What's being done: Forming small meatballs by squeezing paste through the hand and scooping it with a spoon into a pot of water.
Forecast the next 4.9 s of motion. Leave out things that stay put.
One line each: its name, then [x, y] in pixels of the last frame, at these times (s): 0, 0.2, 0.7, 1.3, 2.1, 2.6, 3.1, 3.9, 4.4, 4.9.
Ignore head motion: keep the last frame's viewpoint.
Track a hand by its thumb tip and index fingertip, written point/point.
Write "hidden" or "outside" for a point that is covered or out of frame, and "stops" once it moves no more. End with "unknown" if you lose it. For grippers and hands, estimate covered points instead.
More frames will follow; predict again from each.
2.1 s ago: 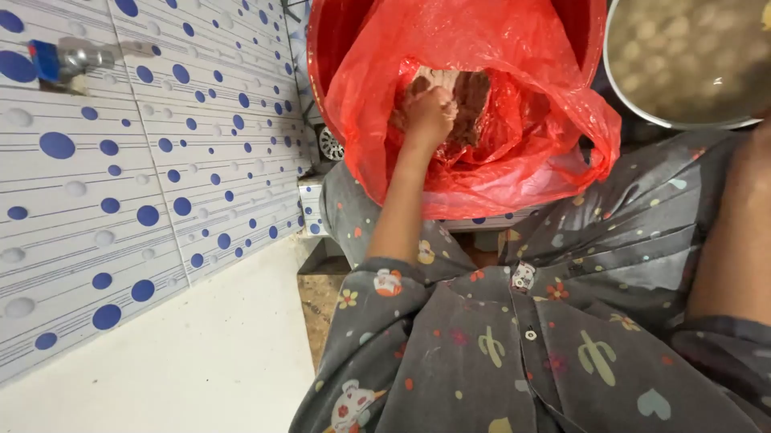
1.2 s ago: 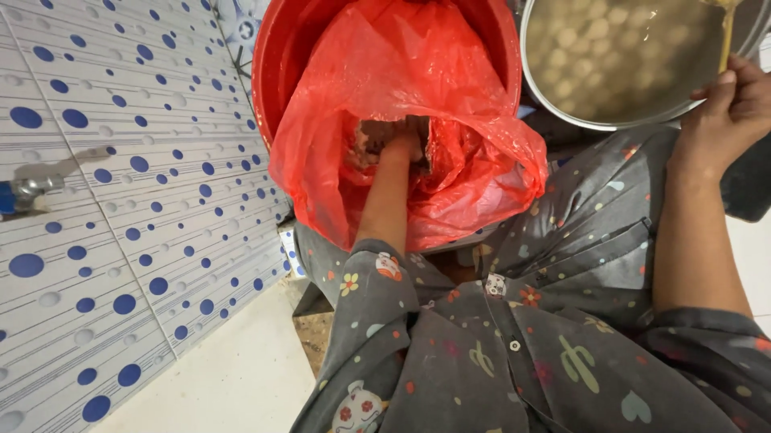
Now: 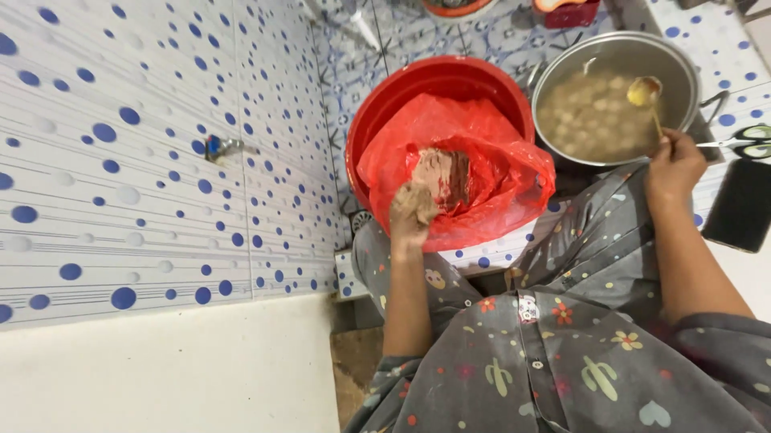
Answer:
gold spoon: [652, 103] [649, 105] [652, 101] [657, 98] [621, 94] [517, 169] [512, 180] [507, 186] [481, 193] [467, 191]
handful of meat paste: [416, 202] [425, 205] [460, 208] [445, 212] [443, 223] [448, 221] [450, 220] [456, 220] [457, 214] [468, 217]
left hand: [423, 186]/[416, 197] [445, 194]/[428, 182] [456, 186]/[468, 195] [464, 197]/[444, 216] [464, 217]/[449, 217] [474, 222]/[461, 209] [476, 214]/[465, 211] [475, 218]/[467, 218] [485, 212]/[471, 196] [486, 205]/[481, 205]
right hand: [668, 137]/[661, 128] [667, 138]/[660, 129] [670, 132]/[664, 125] [678, 128]/[670, 121] [646, 136]/[637, 125] [568, 203]/[559, 192] [562, 215]/[554, 204] [557, 216]/[548, 208] [537, 224]/[519, 210] [516, 219]/[500, 205]

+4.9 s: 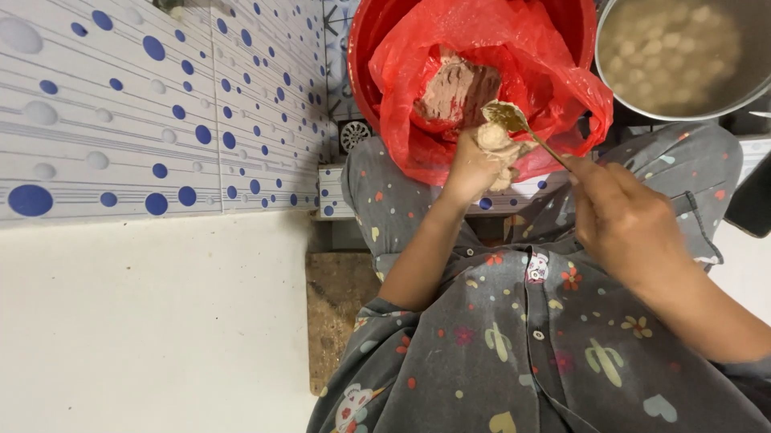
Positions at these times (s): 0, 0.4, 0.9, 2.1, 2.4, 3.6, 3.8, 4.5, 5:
gold spoon: [528, 131] [521, 141] [683, 78] [522, 168] [533, 164] [702, 63] stops
handful of meat paste: [500, 159] [489, 152] [471, 130] [483, 128] [505, 128] [444, 96] [444, 99] [443, 93] [447, 100]
small meatball: [490, 136] [500, 135] [666, 64] hidden hidden hidden hidden hidden hidden
left hand: [526, 148]/[520, 147] [494, 147]/[491, 146] [489, 127]/[472, 139] [507, 141]/[497, 124] [520, 134]/[532, 128] [445, 69]/[446, 80] [448, 78]/[445, 75] [470, 96]/[456, 75] [474, 106]/[460, 89]
right hand: [581, 180]/[569, 159] [570, 172]/[557, 166] [716, 112]/[706, 104] [572, 184]/[560, 179] [572, 174]/[558, 172] [715, 110]/[705, 99] [713, 110]/[706, 97] [718, 112]/[701, 103] [718, 111]/[700, 101]

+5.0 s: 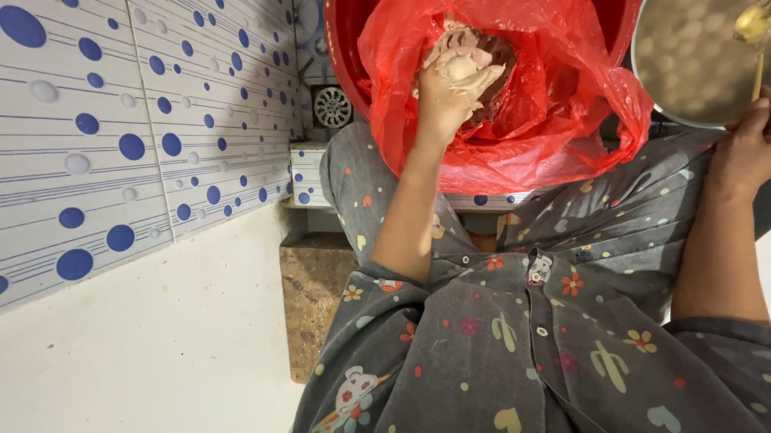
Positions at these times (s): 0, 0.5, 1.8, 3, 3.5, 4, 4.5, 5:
gold spoon: [760, 46] [761, 46] [758, 46] [757, 48] [630, 39] [521, 63] [508, 89] [706, 28]
handful of meat paste: [461, 69] [466, 73] [471, 73] [470, 83] [476, 74] [485, 94] [474, 94] [464, 80]
small meatball: hidden hidden hidden hidden hidden [474, 74] [485, 82] [689, 9]
left hand: [494, 79]/[480, 55] [475, 58]/[480, 46] [510, 79]/[496, 56] [494, 85]/[486, 65] [500, 81]/[500, 49] [517, 86]/[510, 69] [480, 94]/[479, 94] [478, 77]/[469, 86]
right hand: [764, 101]/[745, 86] [764, 101]/[744, 85] [763, 102]/[736, 100] [760, 108]/[740, 93] [682, 101]/[677, 93] [584, 112]/[569, 95] [556, 126]/[545, 118] [738, 74]/[727, 82]

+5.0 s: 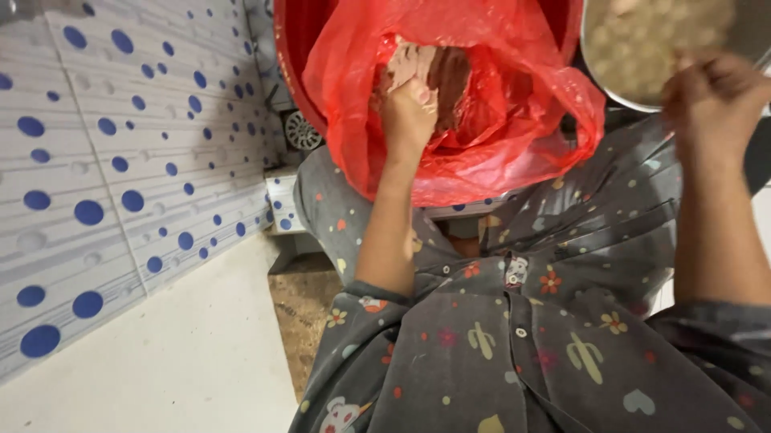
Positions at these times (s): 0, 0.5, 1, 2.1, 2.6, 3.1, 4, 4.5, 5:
gold spoon: [642, 22] hidden hidden [445, 116] [432, 140] [430, 147] [497, 91] [717, 21] hidden
handful of meat paste: [419, 96] [417, 95] [413, 96] [412, 111] [402, 106] [423, 93] [417, 96] [422, 98] [426, 99]
left hand: [432, 92]/[425, 101] [431, 93]/[419, 110] [437, 87]/[422, 74] [417, 75]/[411, 83] [391, 70]/[400, 85] [388, 70]/[425, 61] [418, 76]/[427, 77] [447, 99]/[438, 94] [420, 85]/[430, 104]
right hand: [679, 63]/[670, 72] [754, 25]/[747, 17] [764, 24]/[739, 19] [485, 163]/[476, 148] [476, 186]/[459, 171] [502, 188]/[483, 174] [562, 153]/[541, 138] [714, 139]/[717, 134] [739, 114]/[728, 116]

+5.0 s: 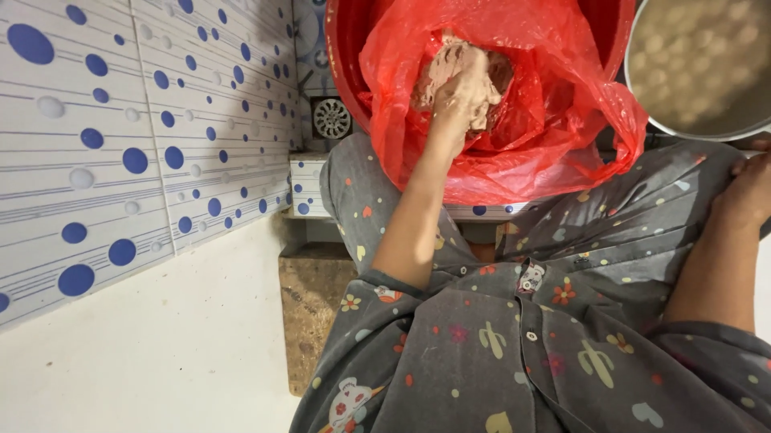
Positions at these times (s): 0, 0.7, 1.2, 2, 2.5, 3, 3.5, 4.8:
handful of meat paste: [476, 87] [477, 87] [477, 87] [483, 90] [476, 93] [480, 87] [475, 95] [480, 103]
left hand: [475, 71]/[477, 93] [503, 93]/[500, 78] [505, 95]/[497, 76] [494, 79]/[498, 85] [502, 99]/[496, 84] [507, 97]/[501, 78] [505, 97]/[498, 85] [504, 99]/[497, 89]
right hand: [766, 145]/[755, 145] outside/[753, 150] outside/[754, 150] outside/[750, 149] [770, 140]/[750, 150] outside/[750, 149] [768, 140]/[746, 149] [546, 144]/[536, 128]

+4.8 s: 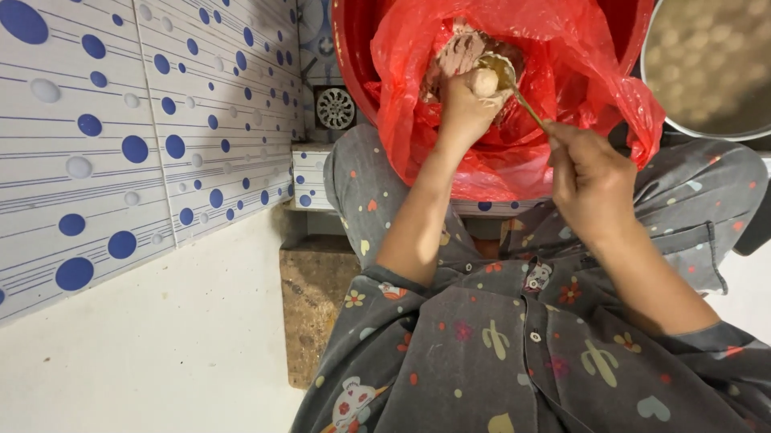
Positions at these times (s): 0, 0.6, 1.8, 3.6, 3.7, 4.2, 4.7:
gold spoon: [513, 89] [702, 42] [755, 70] [751, 103] [755, 102] [763, 81] outside
small meatball: [484, 82] [687, 19] hidden hidden hidden hidden hidden
left hand: [514, 92]/[507, 81] [487, 84]/[477, 93] [443, 114]/[445, 116] [422, 87]/[416, 80] [420, 88]/[407, 79] [437, 112]/[417, 89] [447, 149]/[437, 142]
right hand: [559, 140]/[550, 124] [725, 99]/[722, 96] [735, 147]/[721, 131] [756, 135]/[741, 116] [759, 135]/[747, 118] [761, 131]/[758, 119] [768, 132]/[763, 118]

